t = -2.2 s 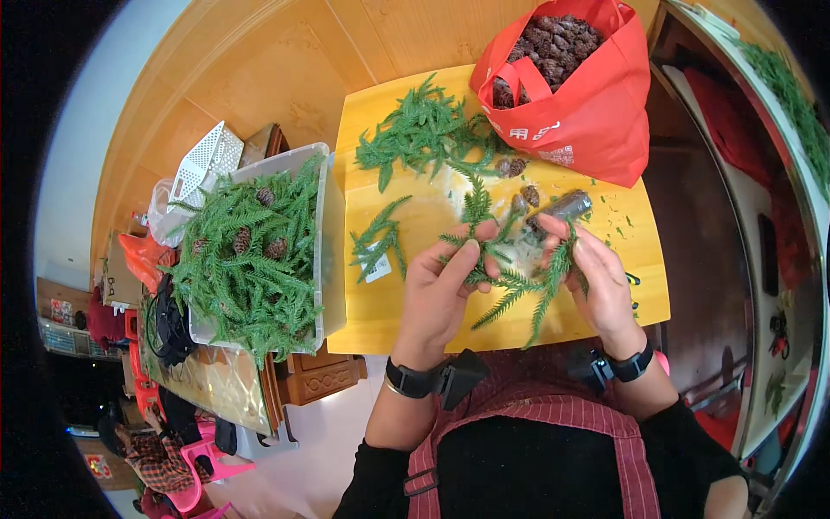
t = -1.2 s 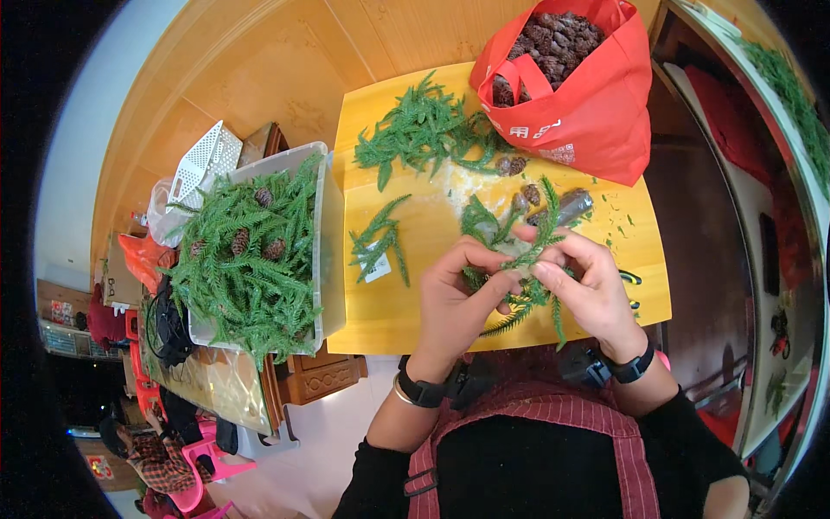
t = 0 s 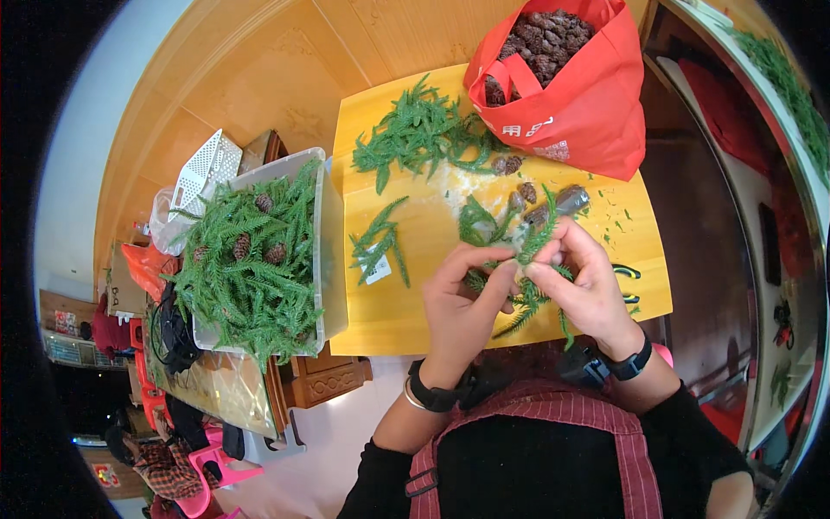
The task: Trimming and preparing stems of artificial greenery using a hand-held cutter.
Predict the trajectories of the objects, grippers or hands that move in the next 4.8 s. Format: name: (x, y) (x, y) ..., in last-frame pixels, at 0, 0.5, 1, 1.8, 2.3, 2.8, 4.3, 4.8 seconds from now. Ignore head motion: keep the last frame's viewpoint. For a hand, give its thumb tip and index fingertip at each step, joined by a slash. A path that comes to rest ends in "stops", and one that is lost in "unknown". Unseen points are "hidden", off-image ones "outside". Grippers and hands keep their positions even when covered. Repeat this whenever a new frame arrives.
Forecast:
green artificial pine sprig bunch: (525, 270) (525, 265) (522, 261) (520, 287) (528, 291) (525, 296) (528, 267) (533, 269)
left hand: (507, 265)/(504, 256) (506, 263)/(507, 256) (498, 262)/(498, 255) (508, 256)/(510, 256) (512, 272)/(512, 266) (512, 274)/(511, 269) (512, 277)/(507, 273) (511, 265)/(511, 263)
right hand: (530, 274)/(541, 253) (540, 264)/(547, 226) (536, 266)/(534, 231) (537, 269)/(532, 270) (537, 288)/(535, 272) (528, 282)/(549, 274) (534, 272)/(526, 255) (532, 274)/(528, 251)

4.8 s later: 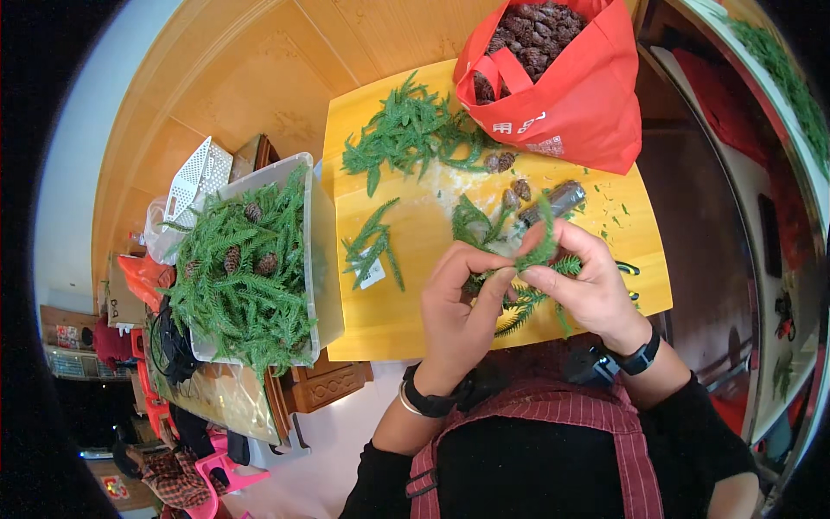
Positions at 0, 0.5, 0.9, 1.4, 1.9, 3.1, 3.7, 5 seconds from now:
green artificial pine sprig bunch: (528, 272) (528, 277) (538, 295) (533, 288) (524, 297) (527, 288) (542, 287) (523, 232)
left hand: (504, 269)/(504, 267) (501, 267)/(498, 260) (523, 288)/(513, 281) (520, 286)/(512, 278) (507, 260)/(510, 256) (505, 257)/(503, 261) (507, 268)/(510, 247) (525, 281)/(528, 264)
right hand: (526, 278)/(522, 255) (545, 275)/(530, 256) (548, 287)/(530, 280) (534, 302)/(537, 284) (537, 264)/(538, 251) (537, 271)/(535, 252) (552, 270)/(541, 251) (547, 245)/(546, 222)

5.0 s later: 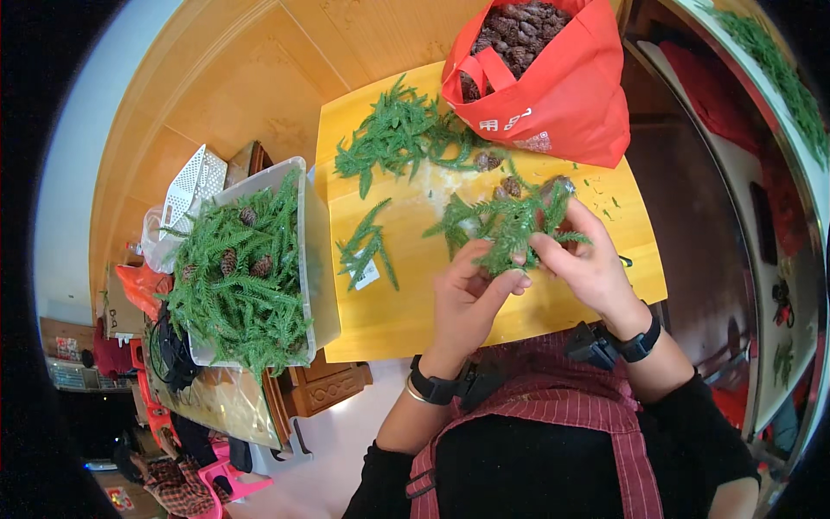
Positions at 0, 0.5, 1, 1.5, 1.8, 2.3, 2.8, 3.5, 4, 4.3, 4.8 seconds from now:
green artificial pine sprig bunch: (511, 227) (506, 221) (493, 221) (537, 267) (538, 269) (536, 270) (538, 270) (541, 268) (541, 271) (540, 272) (524, 258)
yellow and black cutting pliers: (625, 262) (599, 269) (582, 273) (569, 300) (566, 308) (571, 305) (567, 298) stops
left hand: (515, 275)/(518, 258) (491, 261)/(497, 241) (493, 264)/(488, 238) (478, 280)/(494, 268) (480, 282)/(499, 273) (484, 283)/(501, 273) (485, 280)/(503, 273) (492, 287)/(506, 274) (493, 288)/(505, 278) (492, 285)/(506, 280) (482, 281)/(490, 263)
right hand: (535, 239)/(533, 216) (549, 265)/(551, 221) (602, 291)/(602, 266) (584, 333)/(568, 321) (581, 342)/(561, 324) (582, 343)/(555, 318) (583, 331)/(564, 323) (584, 334)/(567, 329) (585, 334)/(573, 334) (590, 337)/(582, 336) (583, 336)/(580, 331)

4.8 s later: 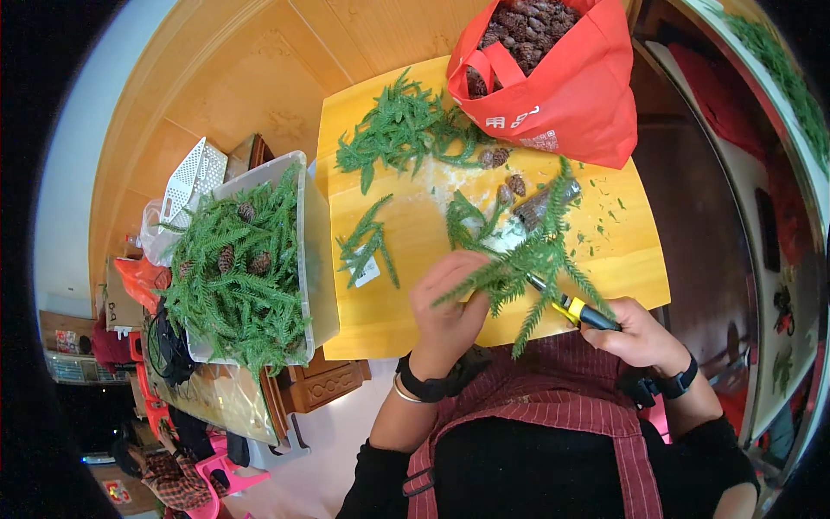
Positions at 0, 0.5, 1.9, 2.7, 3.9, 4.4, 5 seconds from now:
green artificial pine sprig bunch: (529, 259) (503, 233) (499, 209) (494, 206) (517, 220) (519, 222) (528, 226)
yellow and black cutting pliers: (568, 305) (564, 304) (561, 297) (555, 292) (570, 298) stops
left hand: (486, 282)/(495, 264) (501, 270)/(493, 257) (485, 245)/(488, 239) (491, 236)/(486, 228) (505, 261)/(499, 245) (510, 265)/(503, 259) (511, 270)/(506, 267)
right hand: (586, 340)/(583, 334) (584, 338)/(560, 334) (584, 335)/(555, 321) (570, 326)/(552, 329) (586, 330)/(563, 329) (577, 336)/(563, 323) (579, 332)/(570, 316)

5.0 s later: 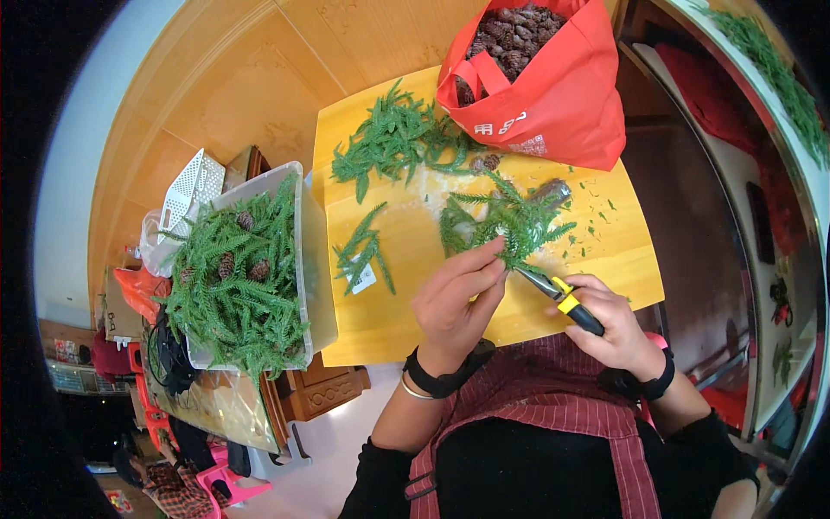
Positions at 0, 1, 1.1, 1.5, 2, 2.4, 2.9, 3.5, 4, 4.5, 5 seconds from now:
green artificial pine sprig bunch: (516, 227) (519, 229) (519, 229) (523, 233) (520, 236) (529, 241) (529, 239) (524, 233) (515, 240) (494, 310) (478, 261)
yellow and black cutting pliers: (563, 297) (566, 299) (566, 299) (568, 301) (570, 298) (572, 293) (571, 291) (568, 297) (564, 295) (565, 330) (584, 280)
left hand: (502, 270)/(496, 267) (499, 275)/(496, 277) (499, 275)/(496, 277) (501, 276)/(496, 277) (495, 277)/(494, 273) (500, 281)/(500, 277) (500, 278)/(500, 273) (510, 277)/(503, 269) (496, 277)/(492, 258) (481, 304)/(518, 285) (466, 269)/(470, 245)
right hand: (572, 330)/(562, 314) (573, 323)/(570, 316) (572, 322)/(572, 315) (575, 323)/(586, 321) (583, 320)/(591, 316) (577, 319)/(578, 303) (576, 315)/(579, 301) (571, 325)/(573, 317) (574, 321)/(578, 319) (578, 353)/(563, 348) (592, 319)/(574, 314)

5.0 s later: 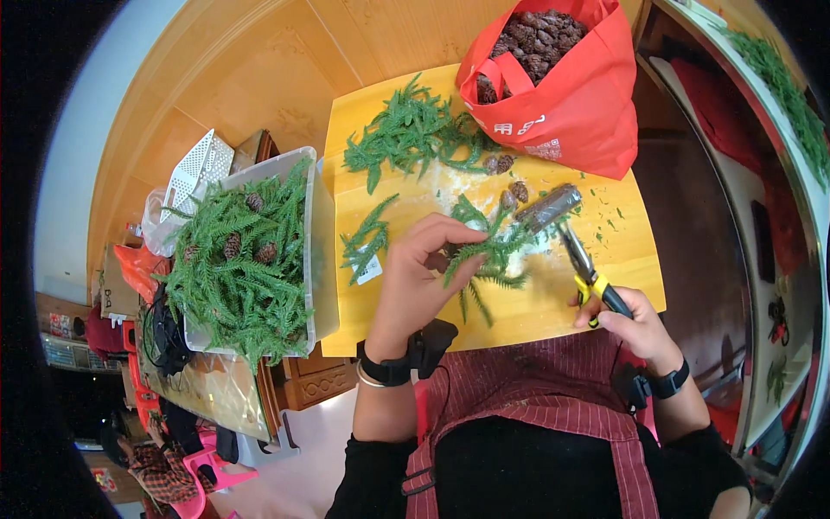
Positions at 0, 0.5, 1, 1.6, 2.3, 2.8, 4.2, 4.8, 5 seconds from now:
green artificial pine sprig bunch: (490, 257) (498, 244) (497, 241) (496, 239) (501, 248) (500, 256) (492, 271) (487, 253) (467, 244)
yellow and black cutting pliers: (591, 283) (565, 293) (564, 295) (553, 287) (542, 264) (534, 268) (520, 273) (597, 261) (580, 272)
left hand: (478, 264)/(484, 241) (487, 257)/(482, 240) (485, 248)/(477, 236) (482, 250)/(479, 239) (489, 258)/(489, 243) (491, 262)/(489, 248) (479, 273)/(479, 262) (474, 276)/(472, 251) (452, 274)/(455, 246)
right hand: (597, 322)/(579, 317) (572, 328)/(562, 312) (566, 330)/(568, 325) (563, 324)/(555, 315) (555, 301)/(540, 305) (541, 307)/(551, 304) (527, 306)/(539, 305) (610, 288)/(618, 286) (600, 296)/(607, 285)

